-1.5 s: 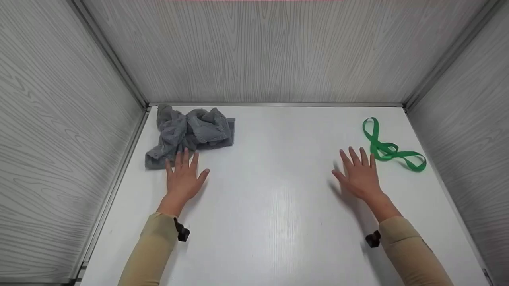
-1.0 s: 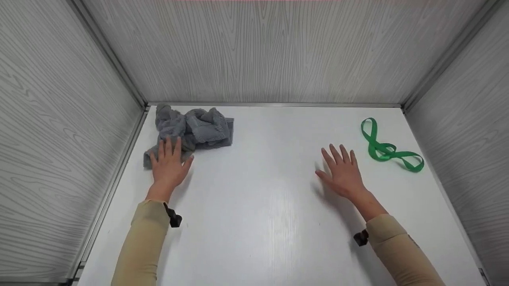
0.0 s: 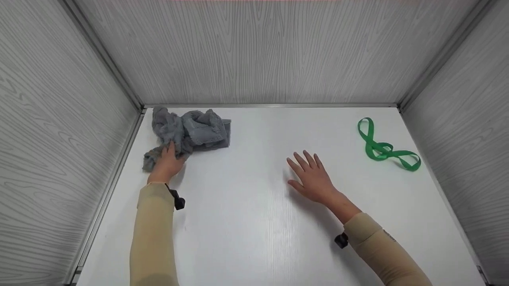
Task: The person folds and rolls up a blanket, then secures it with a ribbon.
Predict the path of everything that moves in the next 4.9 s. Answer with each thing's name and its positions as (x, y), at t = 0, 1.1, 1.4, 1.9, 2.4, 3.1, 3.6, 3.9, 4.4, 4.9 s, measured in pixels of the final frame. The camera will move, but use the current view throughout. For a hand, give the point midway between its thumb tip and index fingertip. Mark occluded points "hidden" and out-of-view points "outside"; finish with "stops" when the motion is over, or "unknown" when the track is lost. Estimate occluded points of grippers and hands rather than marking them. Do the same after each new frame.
gray fleece blanket: (186, 135) (215, 141) (233, 145) (259, 155) (268, 158) (273, 158) (276, 158) (272, 158) (267, 156) (266, 160)
left hand: (174, 145) (207, 163) (220, 168) (242, 176) (253, 181) (257, 171) (228, 157) (212, 153) (188, 149) (196, 147)
right hand: (286, 166) (292, 161) (285, 157) (277, 161) (284, 163) (298, 163) (312, 162) (324, 160) (351, 153) (346, 156)

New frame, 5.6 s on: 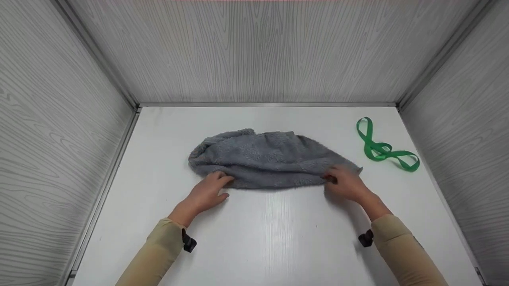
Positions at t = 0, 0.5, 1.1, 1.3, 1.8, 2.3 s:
gray fleece blanket: (266, 160) (267, 156) (264, 151) (264, 152) (261, 154) (258, 150)
left hand: (228, 183) (225, 169) (215, 151) (211, 142) (221, 147) (263, 163)
right hand: (322, 175) (324, 167) (324, 153) (323, 157) (325, 155) (317, 146)

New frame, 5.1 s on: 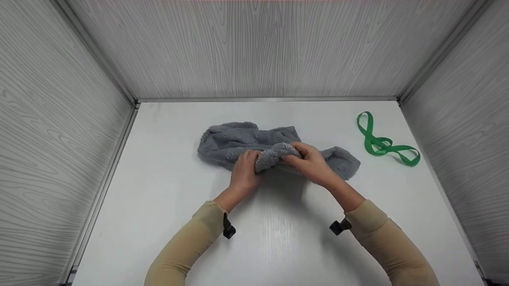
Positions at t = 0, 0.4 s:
left hand: (259, 158) (229, 150)
right hand: (279, 151) (313, 135)

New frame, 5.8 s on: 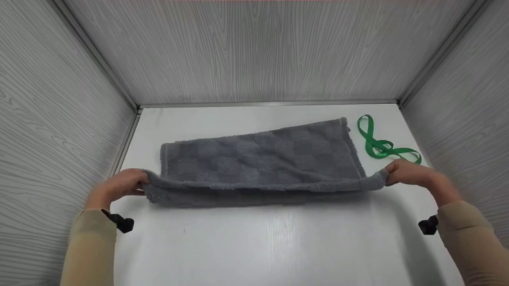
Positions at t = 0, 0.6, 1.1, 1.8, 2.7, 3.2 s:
left hand: (147, 178) (181, 190) (183, 172) (184, 166) (174, 184) (164, 173)
right hand: (381, 180) (347, 188) (336, 171) (333, 168) (350, 178) (360, 161)

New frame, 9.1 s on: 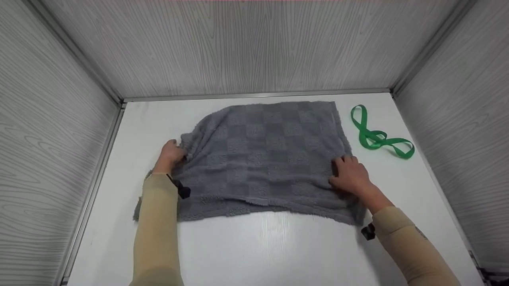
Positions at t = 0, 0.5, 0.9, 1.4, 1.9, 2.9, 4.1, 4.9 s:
left hand: (177, 142) (177, 129) (178, 122) (168, 109) (164, 109) (180, 145) (192, 149) (191, 144)
right hand: (330, 166) (321, 150) stops

